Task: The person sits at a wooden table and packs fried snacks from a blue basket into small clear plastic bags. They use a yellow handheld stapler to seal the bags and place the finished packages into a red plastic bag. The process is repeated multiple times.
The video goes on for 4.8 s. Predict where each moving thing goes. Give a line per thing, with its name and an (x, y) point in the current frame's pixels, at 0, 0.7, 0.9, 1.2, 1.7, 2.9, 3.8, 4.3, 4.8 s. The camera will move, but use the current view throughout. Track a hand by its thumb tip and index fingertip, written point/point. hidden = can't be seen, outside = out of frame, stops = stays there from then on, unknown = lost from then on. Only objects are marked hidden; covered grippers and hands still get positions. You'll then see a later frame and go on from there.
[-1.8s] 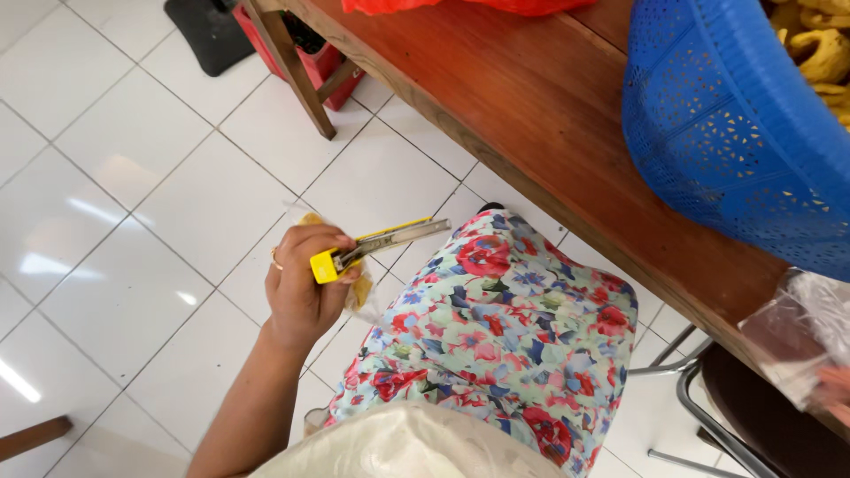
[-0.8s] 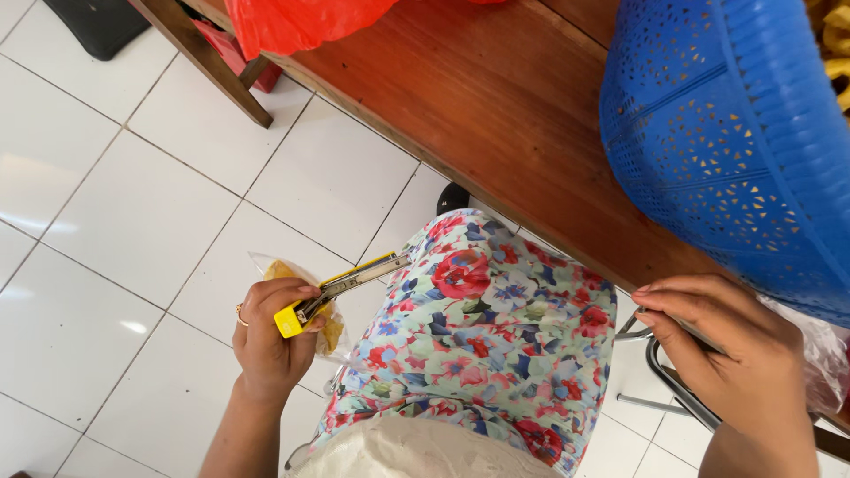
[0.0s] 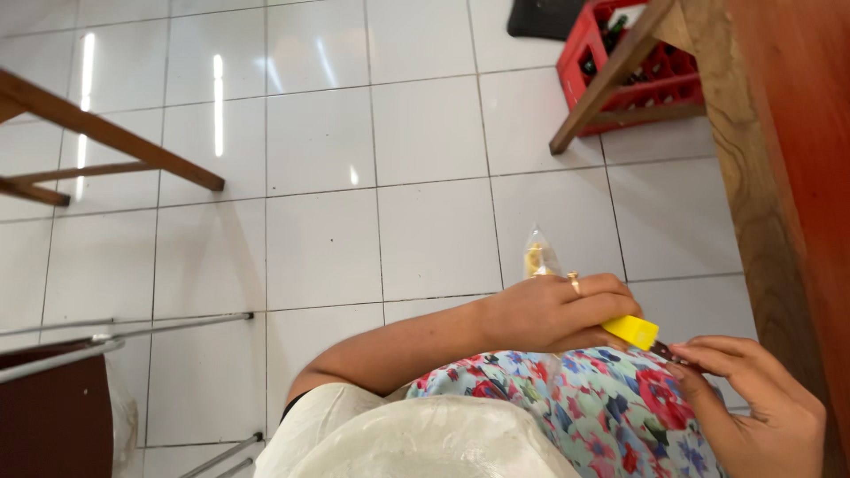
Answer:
yellow stapler: (640, 336) (640, 375) (637, 385) (631, 387) (626, 384) (637, 395) (624, 411) (641, 386) (663, 444)
clear bag filled with snacks: (538, 259) (562, 276) (566, 282) (569, 288) (585, 295) (583, 298) (551, 290) (556, 391) (569, 439)
left hand: (613, 348)/(632, 313) (610, 384)/(640, 355) (607, 397)/(640, 366) (604, 397)/(643, 371) (605, 393)/(635, 367) (633, 404)/(660, 377) (611, 394)/(640, 385) (659, 378)/(654, 370) (659, 438)/(645, 418)
right hand: (678, 363)/(684, 340) (681, 410)/(717, 362) (671, 411)/(695, 359) (666, 416)/(686, 365) (672, 419)/(692, 374) (675, 397)/(598, 385) (613, 394)/(580, 401) (738, 473)/(671, 368) outside/(681, 404)

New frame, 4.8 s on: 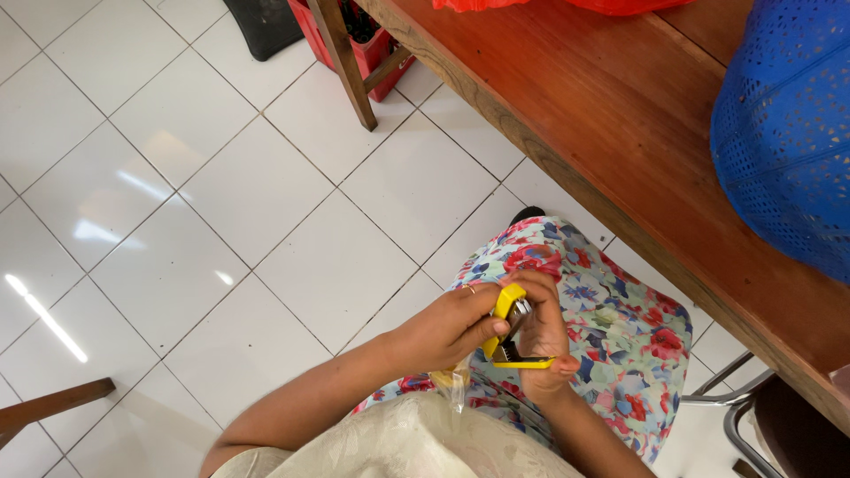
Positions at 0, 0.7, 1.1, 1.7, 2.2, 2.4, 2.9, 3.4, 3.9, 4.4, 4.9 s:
yellow stapler: (511, 329) (520, 334) (500, 304) (487, 313) (498, 317) (512, 341) (529, 346) (522, 332) (492, 299) (512, 289) (592, 278)
clear bag filled with snacks: (452, 381) (464, 395) (463, 376) (447, 370) (463, 364) (463, 368) (441, 303) (431, 299) (466, 360) (463, 339) (486, 327)
left hand: (506, 327)/(494, 319) (521, 375)/(510, 315) (483, 310)/(480, 290) (464, 304)/(465, 285) (448, 307)/(459, 287) (459, 339)/(467, 305) (497, 349)/(500, 318) (498, 344)/(504, 313) (472, 294)/(475, 277) (452, 259)/(462, 247) (497, 284)/(494, 259)
right hand: (579, 367)/(512, 287) (561, 356)/(518, 301) (498, 310)/(505, 290) (492, 310)/(494, 294) (507, 321)/(520, 298) (522, 350)/(527, 327) (532, 359)/(531, 336) (512, 335)/(518, 325) (543, 314)/(493, 276) (532, 309)/(516, 281) (590, 307)/(606, 262)

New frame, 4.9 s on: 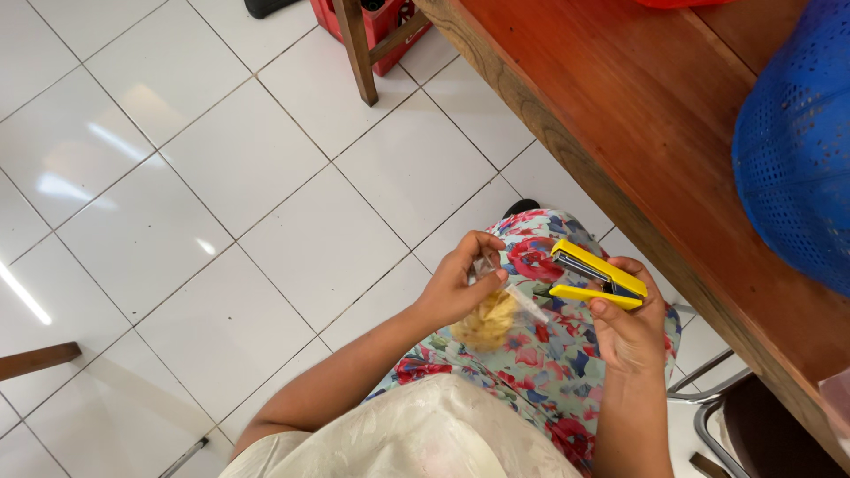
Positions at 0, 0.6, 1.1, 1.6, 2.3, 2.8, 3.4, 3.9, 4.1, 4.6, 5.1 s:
yellow stapler: (598, 276) (599, 298) (610, 304) (598, 318) (598, 331) (599, 326) (604, 326) (637, 308) (648, 314) (730, 375) (741, 338)
clear bag filled with snacks: (489, 316) (508, 347) (535, 359) (544, 371) (515, 368) (524, 363) (528, 363) (548, 352) (539, 370) (540, 311) outside
left hand: (504, 274)/(502, 249) (503, 313)/(515, 303) (521, 344)/(530, 339) (541, 353)/(540, 323) (558, 375)/(548, 335) (551, 367)/(550, 329) (554, 360)/(554, 329) (540, 340)/(548, 314) (535, 339)/(546, 326) (504, 275)/(524, 271) outside
right hand: (594, 305)/(613, 261) (655, 274)/(605, 272) (678, 291)/(622, 277) (631, 315)/(608, 286) (629, 327)/(610, 303) (574, 311)/(590, 305) (581, 293)/(586, 310) (666, 286)/(641, 287) (688, 293)/(653, 295) (755, 367)/(714, 345) (745, 317)/(734, 309)

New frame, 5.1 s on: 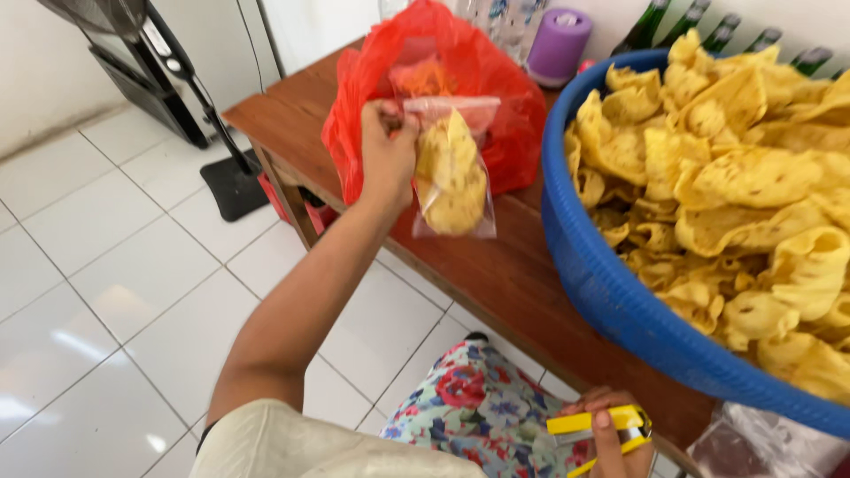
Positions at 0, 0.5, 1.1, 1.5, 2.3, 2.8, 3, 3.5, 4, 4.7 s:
yellow stapler: (600, 433) (647, 431) (650, 417) (671, 419) stops
clear bag filled with snacks: (452, 170) (405, 138) (465, 191) stops
left hand: (413, 118)/(399, 110) (439, 146)/(418, 121) (563, 257)/(563, 231) (567, 337)/(566, 333) (641, 469)/(653, 465) outside outside outside outside/(745, 473) outside/(745, 473)
right hand: (598, 413)/(593, 407) (615, 419)/(630, 406) (624, 430)/(663, 395) outside outside outside outside outside outside outside

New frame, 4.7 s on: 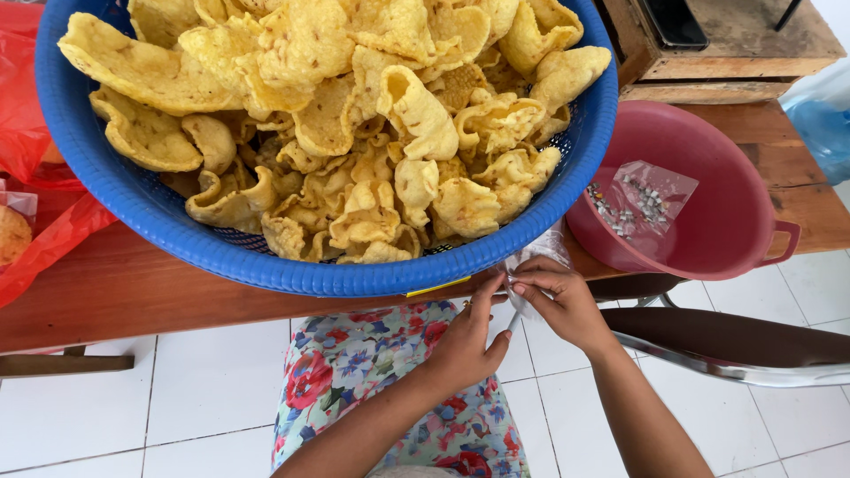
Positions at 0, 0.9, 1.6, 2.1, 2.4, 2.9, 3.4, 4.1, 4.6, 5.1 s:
small clear plastic bag: (529, 281) (623, 342) (385, 441) (373, 447) (386, 427) (382, 429) (380, 436) (381, 392) (347, 436) (342, 425)
left hand: (510, 335)/(498, 274) (493, 342)/(499, 314) (378, 378)/(345, 325) (378, 373)/(351, 328) (377, 371)/(351, 335) (377, 369)/(353, 340) (375, 389)/(371, 354) (333, 410)/(331, 395) outside/(358, 347) (348, 473)/(365, 344)
right hand: (515, 288)/(508, 280) (768, 371)/(757, 365) (419, 369)/(410, 370) (413, 374)/(407, 382) (405, 371)/(405, 358) (397, 369)/(398, 363) (391, 391)/(394, 370) (425, 408)/(436, 408) (423, 466)/(420, 453) (403, 468)/(398, 450)

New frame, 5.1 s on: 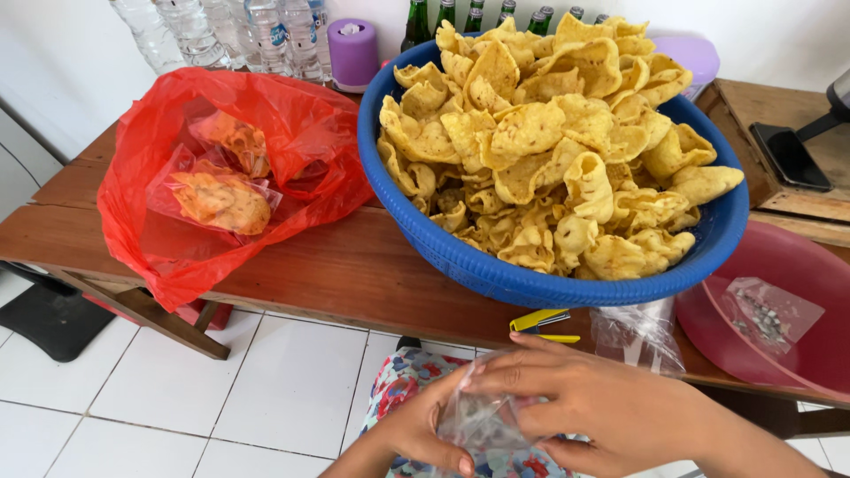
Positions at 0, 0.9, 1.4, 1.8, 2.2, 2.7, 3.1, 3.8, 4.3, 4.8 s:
small clear plastic bag: (481, 418) (458, 369) (447, 357) (452, 357) (452, 349) (450, 349) (460, 358) (634, 69) (553, 194) (540, 213)
curled yellow fried cracker: (588, 186) (591, 176) (605, 199) (541, 278) (556, 302) (521, 323) (512, 329) (679, 40) (580, 161) (558, 198)
left hand: (470, 468)/(490, 368) (451, 436)/(457, 359) (455, 411)/(431, 329) (465, 397)/(421, 318) (461, 390)/(417, 317) (458, 388)/(417, 311) (469, 392)/(425, 312) (662, 138)/outside (572, 82)/(586, 103) (556, 108)/(556, 121)
right hand: (549, 454)/(548, 435) (576, 190)/(589, 155) (654, 188)/(689, 142) (571, 304)/(619, 282) (577, 318)/(620, 285) (542, 331)/(571, 299) (544, 321)/(542, 279) (738, 43)/outside (628, 115)/(626, 80) (600, 161)/(595, 126)

